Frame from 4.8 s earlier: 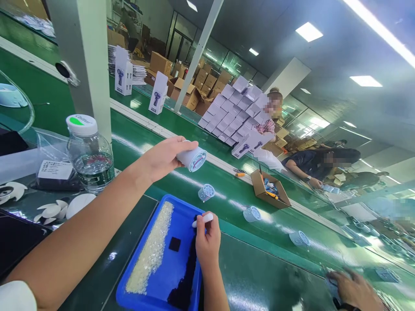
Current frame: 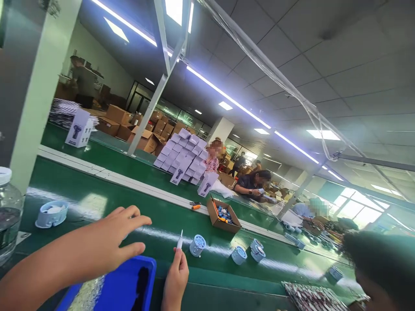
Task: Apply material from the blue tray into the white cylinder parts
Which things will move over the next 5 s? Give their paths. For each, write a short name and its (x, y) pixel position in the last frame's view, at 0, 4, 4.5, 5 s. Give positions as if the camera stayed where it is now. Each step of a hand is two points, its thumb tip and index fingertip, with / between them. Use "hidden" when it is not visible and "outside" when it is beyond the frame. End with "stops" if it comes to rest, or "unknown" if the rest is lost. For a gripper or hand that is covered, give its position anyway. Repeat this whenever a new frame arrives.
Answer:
white applicator pen: (180, 243) (184, 253) (186, 254) (185, 257)
right hand: (178, 250)/(174, 249) (310, 292)/(299, 282) (296, 289)/(292, 274) (210, 265)/(210, 255)

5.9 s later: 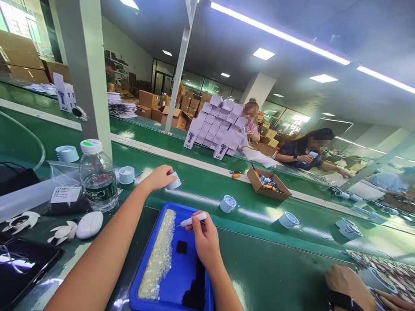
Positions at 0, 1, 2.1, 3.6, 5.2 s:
white applicator pen: (194, 219) (212, 218) (199, 222) (215, 213) hidden
pale blue-white cylinder part: (173, 181) (173, 177) (175, 178) (198, 189) (212, 185)
left hand: (175, 177)/(172, 179) (177, 172)/(171, 173) (179, 173)/(173, 175) (204, 180)/(196, 183) (214, 179)/(204, 182)
right hand: (195, 216)/(193, 219) (210, 212)/(211, 223) (197, 217)/(197, 225) (217, 215)/(215, 209) unknown

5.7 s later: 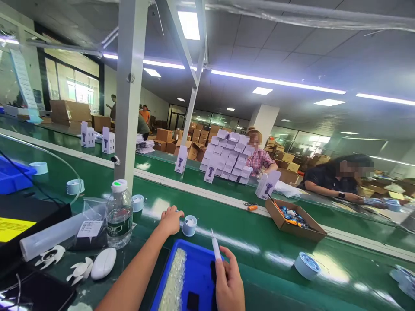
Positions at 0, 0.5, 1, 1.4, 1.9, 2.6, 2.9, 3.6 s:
white applicator pen: (216, 248) (208, 263) (202, 267) (218, 263) (214, 264) (227, 263) (230, 252) (232, 254)
pale blue-white cylinder part: (189, 225) (197, 226) (191, 210) (192, 211) (190, 209) (197, 216) (208, 221) (211, 220)
left hand: (175, 225)/(183, 217) (197, 228)/(198, 224) (196, 208)/(193, 207) (196, 207)/(193, 206) (196, 205)/(192, 206) (205, 204)/(199, 209) (214, 209)/(207, 214) (216, 209)/(208, 213)
right hand: (219, 257)/(218, 250) (209, 259)/(208, 260) (202, 262)/(203, 267) (215, 257)/(215, 265) (212, 257)/(213, 268) (228, 262)/(229, 258) (232, 255)/(233, 252) (233, 254)/(232, 249)

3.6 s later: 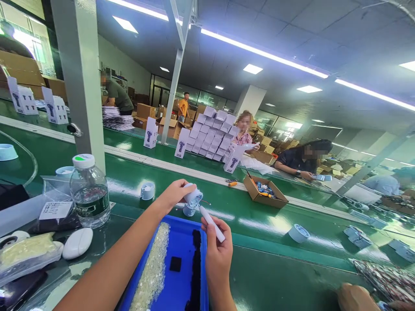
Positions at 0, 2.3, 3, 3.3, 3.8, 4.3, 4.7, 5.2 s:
white applicator pen: (211, 224) (194, 222) (187, 235) (185, 236) (192, 234) (204, 233) (197, 235) (181, 246)
pale blue-white cylinder part: (193, 195) (172, 183) (173, 193) (174, 197) (175, 206) stops
pale blue-white cylinder part: (148, 191) (148, 191) (148, 191) (148, 191) (180, 189) (167, 176) (164, 180) (170, 186)
left hand: (198, 185)/(190, 189) (185, 186)/(173, 175) (161, 200)/(170, 189) (163, 201)/(173, 191) (184, 195)/(184, 189) (175, 165)/(173, 167) (178, 167)/(173, 171) (186, 177)/(178, 180)
right hand: (212, 224)/(212, 219) (194, 232)/(193, 226) (189, 229)/(188, 232) (186, 232)/(186, 234) (190, 229)/(191, 236) (204, 226)/(205, 236) (194, 229)/(195, 237) (179, 242)/(180, 251)

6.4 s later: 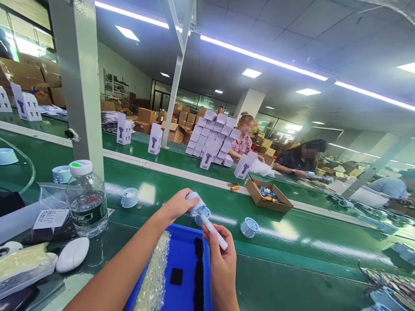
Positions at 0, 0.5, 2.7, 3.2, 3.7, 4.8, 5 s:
white applicator pen: (214, 232) (215, 231) (206, 233) (210, 229) (213, 226) (188, 244) (194, 245)
pale blue-white cylinder part: (195, 203) (195, 203) (205, 212) (208, 208) (188, 208) (189, 212) (189, 212)
pale blue-white cylinder part: (130, 198) (130, 198) (130, 198) (130, 198) (130, 198) (160, 194) (158, 194)
left hand: (202, 199)/(196, 200) (203, 197)/(196, 198) (215, 199)/(206, 209) (218, 203)/(208, 204) (192, 215)/(194, 205) (173, 198)/(174, 183) (173, 198)/(175, 184)
right hand: (214, 231)/(213, 227) (216, 231)/(214, 227) (205, 238)/(193, 235) unknown

